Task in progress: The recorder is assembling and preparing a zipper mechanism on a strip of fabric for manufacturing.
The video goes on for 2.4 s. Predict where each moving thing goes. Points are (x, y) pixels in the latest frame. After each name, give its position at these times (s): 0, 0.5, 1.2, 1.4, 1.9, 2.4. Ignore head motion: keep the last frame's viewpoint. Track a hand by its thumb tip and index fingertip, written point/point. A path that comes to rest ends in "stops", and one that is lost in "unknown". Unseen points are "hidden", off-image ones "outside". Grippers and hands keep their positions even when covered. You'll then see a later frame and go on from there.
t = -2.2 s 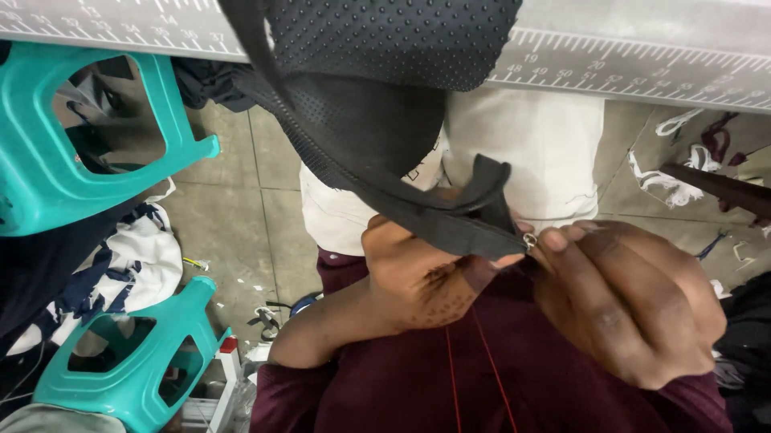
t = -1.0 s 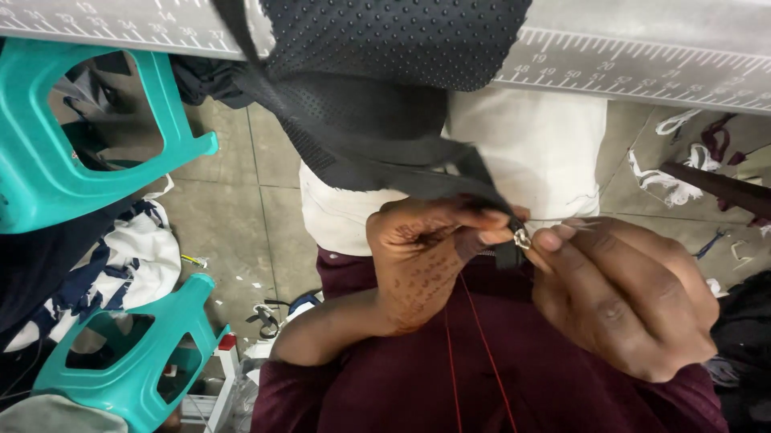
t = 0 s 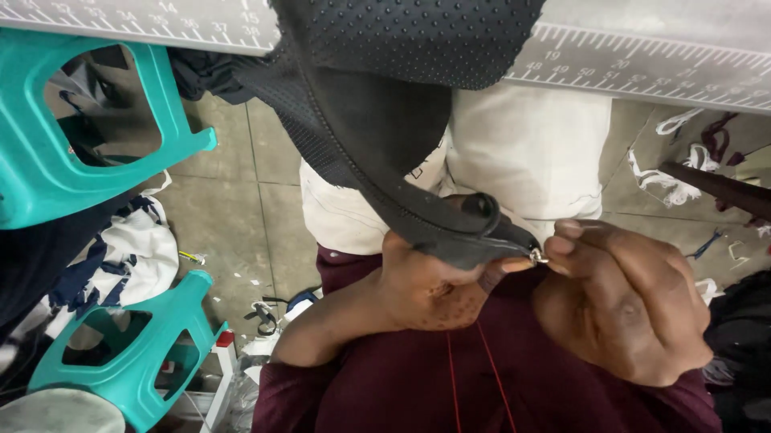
black zipper strip: (359, 178) (355, 172) (331, 189) (331, 185) (333, 185) (336, 177)
metal zipper slider: (536, 255) (529, 246) (515, 264) (512, 255) (519, 271) (521, 260)
left hand: (511, 261)/(510, 252) (511, 243)/(468, 269) (504, 290)/(498, 238) (496, 268)/(493, 237) (506, 291)/(513, 233) (491, 247)/(500, 239)
right hand: (570, 243)/(568, 244) (559, 225)/(565, 233) (529, 261)/(543, 252) (532, 269)/(543, 250) (535, 264)/(544, 260) (529, 254)/(548, 253)

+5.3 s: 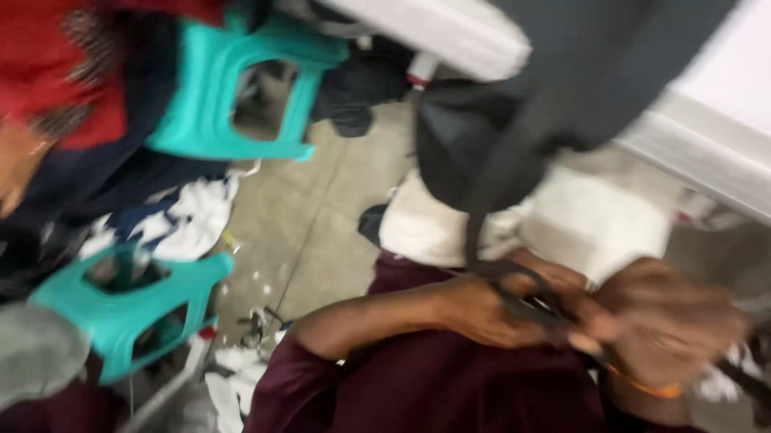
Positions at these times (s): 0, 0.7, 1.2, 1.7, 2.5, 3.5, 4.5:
black zipper strip: (478, 223) hidden hidden (294, 350) (461, 234) (436, 208) (441, 215)
metal zipper slider: hidden hidden hidden hidden (683, 301) (600, 289) hidden
right hand: (655, 331)/(604, 315) (358, 361)/(350, 353) (354, 364)/(362, 361) (365, 355)/(361, 336) (708, 305)/(739, 310) (591, 297)/(620, 328) (588, 280)/(614, 312)

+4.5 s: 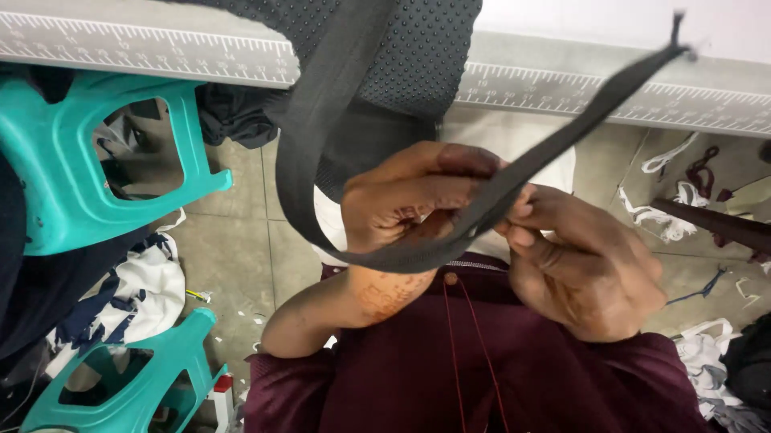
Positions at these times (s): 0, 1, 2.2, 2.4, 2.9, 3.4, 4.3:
black zipper strip: (307, 223) (334, 119) (386, 94) (395, 96) (410, 115) (414, 123) (407, 90)
large scissors with cloth-wrapped handles: hidden hidden outside (692, 260) (672, 195) (693, 198) (691, 187)
left hand: (484, 205)/(495, 184) (470, 170)/(448, 101) (550, 174)/(531, 69) (563, 177)/(550, 68) (552, 198)/(547, 94) (561, 208)/(556, 107) (545, 202)/(539, 101)
right hand: (501, 214)/(536, 238) outside (688, 201)/(673, 193) (705, 222)/(683, 215) (690, 280)/(654, 279) (658, 320)/(638, 304) (679, 300)/(636, 302)

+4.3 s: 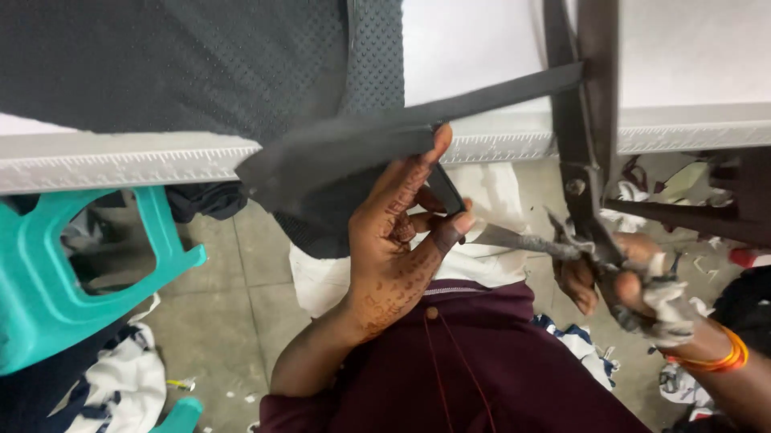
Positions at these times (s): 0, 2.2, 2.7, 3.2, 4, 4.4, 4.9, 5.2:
black zipper strip: (331, 154) (313, 140) (313, 181) (318, 162) (308, 163) (305, 106) (367, 80) (396, 79)
metal zipper slider: hidden hidden (451, 208) (459, 208) (481, 236) (484, 241) (481, 239) (479, 231)
left hand: (468, 222)/(438, 144) (463, 231)/(440, 139) (446, 209)/(447, 185) (455, 222)/(452, 186) (471, 250)/(460, 212) (471, 249)/(458, 215) (471, 249)/(455, 216) (468, 244)/(451, 210)

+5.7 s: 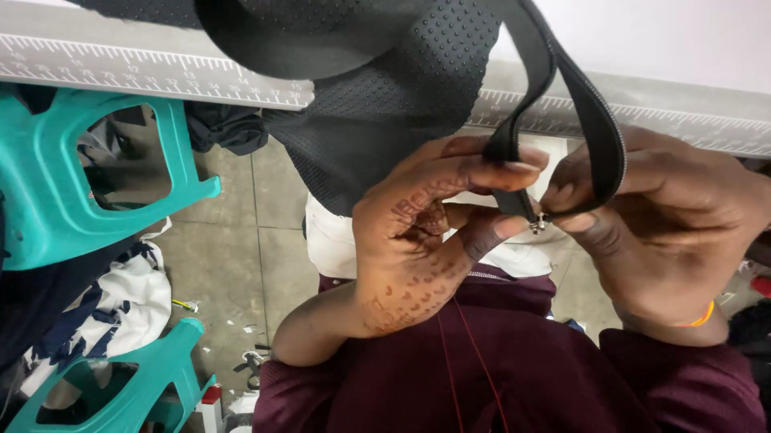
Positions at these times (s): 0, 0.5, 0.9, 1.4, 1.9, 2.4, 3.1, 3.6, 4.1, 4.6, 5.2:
black zipper strip: (524, 30) (540, 31) (493, 29) (331, 87) (306, 197) (300, 176) (284, 245) (270, 283) (273, 262) (242, 253) (271, 265)
metal zipper slider: (538, 223) (546, 219) (542, 212) (541, 222) (551, 215) (534, 220) (530, 246) (533, 267) (528, 270) (518, 262) (520, 257)
left hand: (522, 224)/(521, 180) (525, 217)/(520, 165) (513, 213)/(482, 151) (497, 223)/(502, 192) (506, 225)/(519, 191) (515, 233)/(524, 223) (521, 263)/(522, 222) (495, 270)/(506, 236) (499, 281)/(515, 243) (497, 271)/(516, 232) (491, 238)/(505, 235)
right hand: (559, 205)/(569, 190) (564, 203)/(591, 176) (544, 236)/(562, 201) (571, 218)/(562, 208) (577, 227)/(568, 209) (567, 211)/(563, 202) (549, 245)/(549, 236) (520, 274)/(555, 252) (528, 282)/(547, 249) (539, 280)/(532, 250) (536, 271)/(540, 253)

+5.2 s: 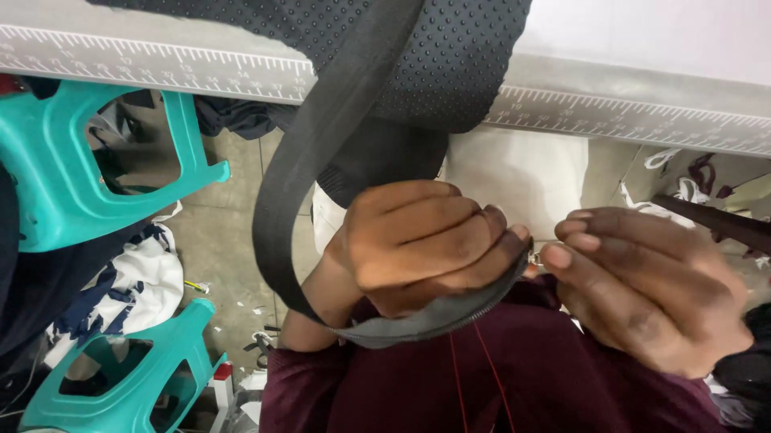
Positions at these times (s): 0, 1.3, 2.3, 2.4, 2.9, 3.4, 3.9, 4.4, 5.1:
black zipper strip: (275, 259) (274, 262) (281, 264) (279, 269) (327, 278) (401, 256) (379, 200) (401, 101) (465, 109)
metal zipper slider: (535, 257) (529, 299) (529, 299) (534, 315) (559, 384) (537, 323) (520, 274) (514, 180) (474, 136)
left hand: (506, 240)/(522, 238) (513, 313)/(521, 292) (505, 309)/(524, 285) (510, 336)/(520, 304) (522, 375)/(546, 358) (555, 392)/(577, 385) (475, 299)/(502, 197) (463, 151)/(482, 136) (478, 4)/(412, 88)
right hand: (551, 272)/(556, 256) (537, 307)/(546, 269) (552, 337)/(549, 311) (561, 333)/(555, 313) (603, 400)/(578, 354) (547, 334)/(564, 307) (544, 294)/(553, 272) (486, 247)/(486, 236) (478, 255)/(500, 263)

